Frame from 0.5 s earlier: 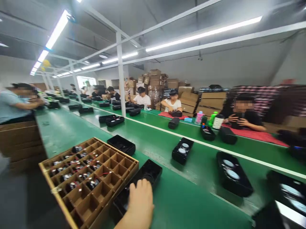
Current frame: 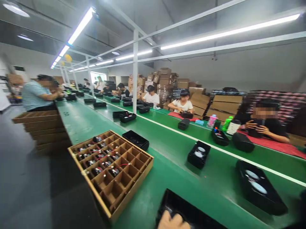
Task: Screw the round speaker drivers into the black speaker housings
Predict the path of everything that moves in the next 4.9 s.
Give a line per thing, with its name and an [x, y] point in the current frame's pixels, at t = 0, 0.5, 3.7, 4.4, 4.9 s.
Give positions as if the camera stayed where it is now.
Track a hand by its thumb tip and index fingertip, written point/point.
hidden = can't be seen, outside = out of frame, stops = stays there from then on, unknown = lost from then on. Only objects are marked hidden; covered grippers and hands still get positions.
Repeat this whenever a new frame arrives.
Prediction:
black speaker housing: [189, 215] hidden outside stops
left hand: outside [126, 193]/[128, 188] unknown

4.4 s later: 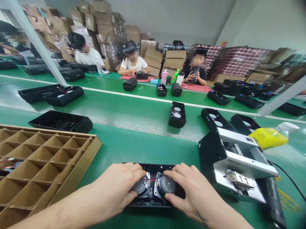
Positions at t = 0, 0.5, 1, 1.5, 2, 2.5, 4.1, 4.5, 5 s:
black electric screwdriver: [271, 200] [271, 200] [271, 200] hidden hidden hidden hidden outside outside
black speaker housing: [153, 186] [153, 186] [153, 186] [153, 186] [153, 186] [153, 186] [154, 184] [181, 204] [181, 206]
round speaker driver: [141, 184] [141, 183] [141, 183] [142, 183] [142, 184] [143, 183] [151, 179] [177, 198] [178, 199]
round speaker driver: [165, 185] [165, 183] [165, 183] [164, 182] [164, 183] [165, 183] [169, 186] [197, 209] [196, 210]
left hand: [133, 190]/[145, 182] [136, 191]/[146, 180] [134, 194]/[143, 184] [136, 192]/[143, 184] [137, 192]/[145, 184] [140, 191]/[147, 182] [151, 193]/[168, 184] [172, 214]/[198, 211] [171, 220]/[197, 209]

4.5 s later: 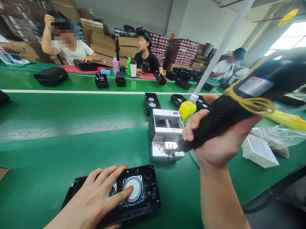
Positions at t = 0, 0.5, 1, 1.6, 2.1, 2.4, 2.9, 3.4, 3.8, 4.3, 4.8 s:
black electric screwdriver: [234, 107] [224, 116] [230, 114] [228, 113] [231, 113] [228, 115] [243, 132] [219, 145] [216, 149] [212, 148] [216, 163]
round speaker driver: [112, 190] [113, 190] [114, 190] [114, 190] [114, 190] [114, 189] [105, 191] [95, 193] stops
left hand: [110, 208]/[132, 191] [109, 213]/[133, 189] [109, 213]/[133, 190] [111, 213]/[133, 191] [109, 214]/[133, 191] [108, 214]/[133, 190] [131, 195]/[141, 175] [142, 198]/[145, 204] [140, 198]/[142, 203] [140, 198]/[142, 203] [140, 204]/[139, 210]
right hand: [279, 106]/[207, 97] [236, 130]/[188, 112] [269, 122]/[201, 108] [250, 124]/[195, 111] [253, 124]/[195, 110] [250, 126]/[195, 112] outside/[220, 113] [254, 129]/[211, 119] [256, 134]/[203, 121] [245, 138]/[193, 123] [225, 145]/[199, 133]

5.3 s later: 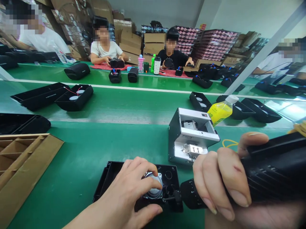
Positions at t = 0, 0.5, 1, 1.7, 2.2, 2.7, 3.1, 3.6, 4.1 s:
black electric screwdriver: [268, 178] [268, 176] [240, 147] [204, 132] [208, 130] [205, 130] [193, 138] [193, 150] outside
round speaker driver: [123, 177] [123, 177] [130, 178] [139, 180] [139, 179] [139, 179] [138, 180] hidden hidden
left hand: [156, 202]/[161, 194] [161, 197]/[164, 201] [149, 219]/[157, 183] [144, 200]/[156, 184] [143, 199]/[155, 184] [144, 200]/[156, 185] [142, 199]/[154, 184] [149, 205]/[157, 183] [139, 188]/[153, 181]
right hand: outside/[261, 139] outside/[259, 143] [287, 156]/[213, 128] [217, 147]/[179, 156] [220, 145]/[179, 134] [219, 147]/[176, 130] [206, 150]/[168, 139] [200, 151]/[167, 146] unknown

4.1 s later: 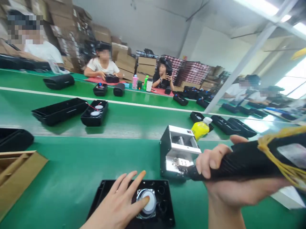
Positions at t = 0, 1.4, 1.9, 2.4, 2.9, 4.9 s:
black electric screwdriver: [251, 160] [167, 156] [156, 152] [154, 154] [147, 153] [246, 157]
black speaker housing: [131, 204] [137, 206] [135, 206] [135, 206] [134, 206] [133, 196]
left hand: [131, 208]/[146, 198] outside/[143, 203] stops
right hand: [304, 177]/[227, 136] [187, 164]/[154, 142] [166, 161]/[145, 143] [160, 165]/[142, 150] [153, 162]/[137, 147] outside/[248, 140]

